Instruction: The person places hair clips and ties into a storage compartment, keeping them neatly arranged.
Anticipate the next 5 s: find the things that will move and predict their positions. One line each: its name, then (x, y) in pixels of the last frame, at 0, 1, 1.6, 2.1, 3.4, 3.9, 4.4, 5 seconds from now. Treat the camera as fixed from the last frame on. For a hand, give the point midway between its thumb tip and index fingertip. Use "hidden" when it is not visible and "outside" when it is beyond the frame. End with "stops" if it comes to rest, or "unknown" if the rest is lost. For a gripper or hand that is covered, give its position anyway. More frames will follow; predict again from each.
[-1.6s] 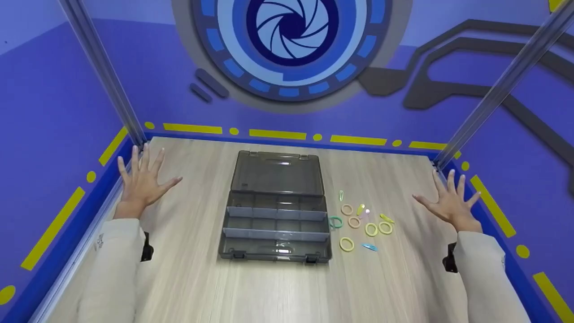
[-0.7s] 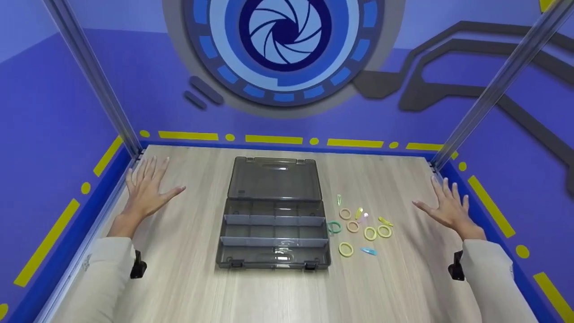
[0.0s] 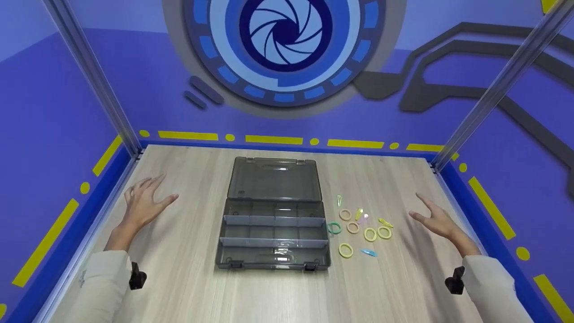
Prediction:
yellow hair tie: (384, 232) (384, 232) (384, 232) (382, 233) (385, 225) (368, 218) (346, 216) (316, 216)
left hand: (176, 189) (200, 211) (223, 221) (228, 234) stops
right hand: (414, 207) (396, 226) (393, 235) (390, 235) (392, 226) (374, 219) (351, 216) (322, 215)

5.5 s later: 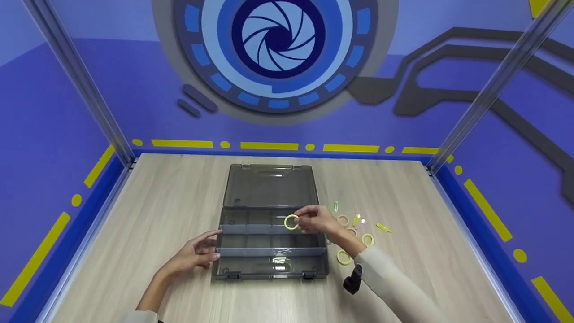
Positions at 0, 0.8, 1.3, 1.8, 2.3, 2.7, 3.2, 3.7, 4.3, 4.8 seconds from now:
yellow hair tie: (291, 222) (266, 229) (250, 237) (237, 240) (233, 243) stops
right hand: (299, 222) (274, 229) (258, 237) (246, 238) (241, 240) (243, 240) (267, 230) (317, 217) (355, 227) (369, 239)

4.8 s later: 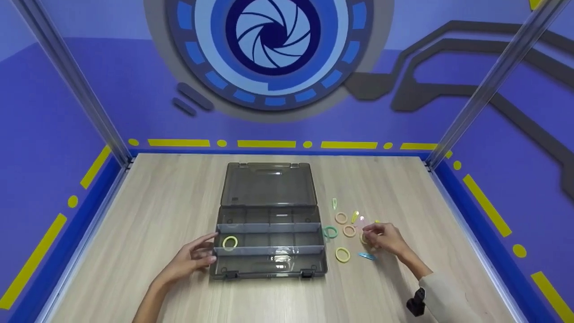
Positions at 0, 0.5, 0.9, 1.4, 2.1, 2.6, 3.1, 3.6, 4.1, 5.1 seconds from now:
yellow hair tie: (366, 238) (366, 238) (364, 237) (365, 238) (359, 236) (343, 236) (321, 235) (301, 234) (284, 234) (262, 237)
right hand: (368, 236) (374, 239) (368, 236) (369, 237) (366, 235) (350, 234) (328, 236) (306, 234) (290, 235) (271, 237)

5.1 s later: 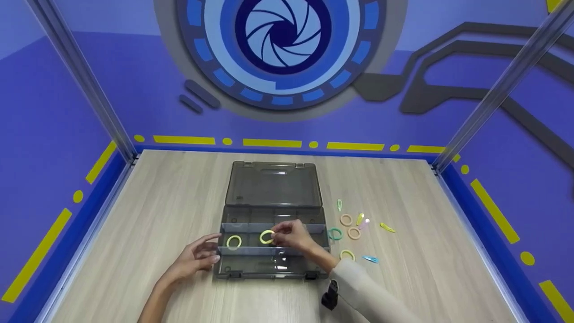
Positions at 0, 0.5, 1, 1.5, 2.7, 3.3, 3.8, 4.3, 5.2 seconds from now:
yellow hair tie: (267, 237) (261, 237) (252, 242) stops
yellow hair tie: (347, 257) (347, 257) (347, 257) (347, 257) (347, 257) (347, 257) (347, 257) (350, 257) (353, 243)
right hand: (276, 238) (269, 238) (260, 240) (260, 238) (324, 221) (351, 237) (352, 252) (353, 255) (356, 242)

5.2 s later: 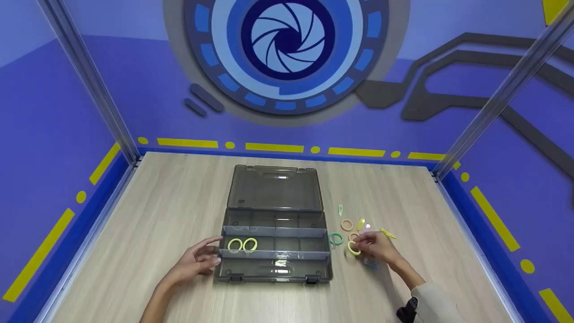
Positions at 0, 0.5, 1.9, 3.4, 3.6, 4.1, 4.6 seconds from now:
yellow hair tie: (354, 248) (350, 243) (313, 232) (271, 247) (269, 248) (266, 248) (264, 248)
right hand: (357, 247) (355, 241) (321, 232) (280, 246) stops

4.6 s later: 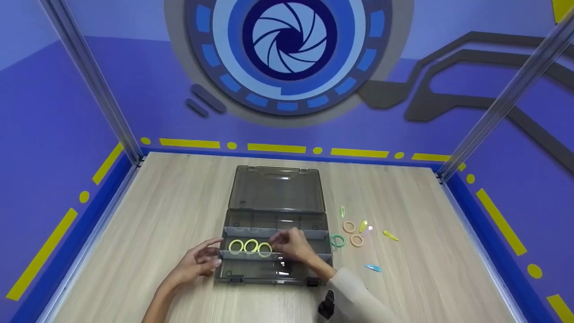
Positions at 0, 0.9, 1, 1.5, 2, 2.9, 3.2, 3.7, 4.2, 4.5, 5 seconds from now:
green hair tie: (337, 240) (337, 240) (337, 240) (337, 240) (338, 241) (346, 234) (348, 234) (341, 226) (320, 237) (308, 242) (294, 245)
right hand: (276, 248) (319, 229) (326, 226) (345, 233) (343, 240) (353, 235) (355, 234) (348, 227) (328, 237) (316, 242) (302, 246)

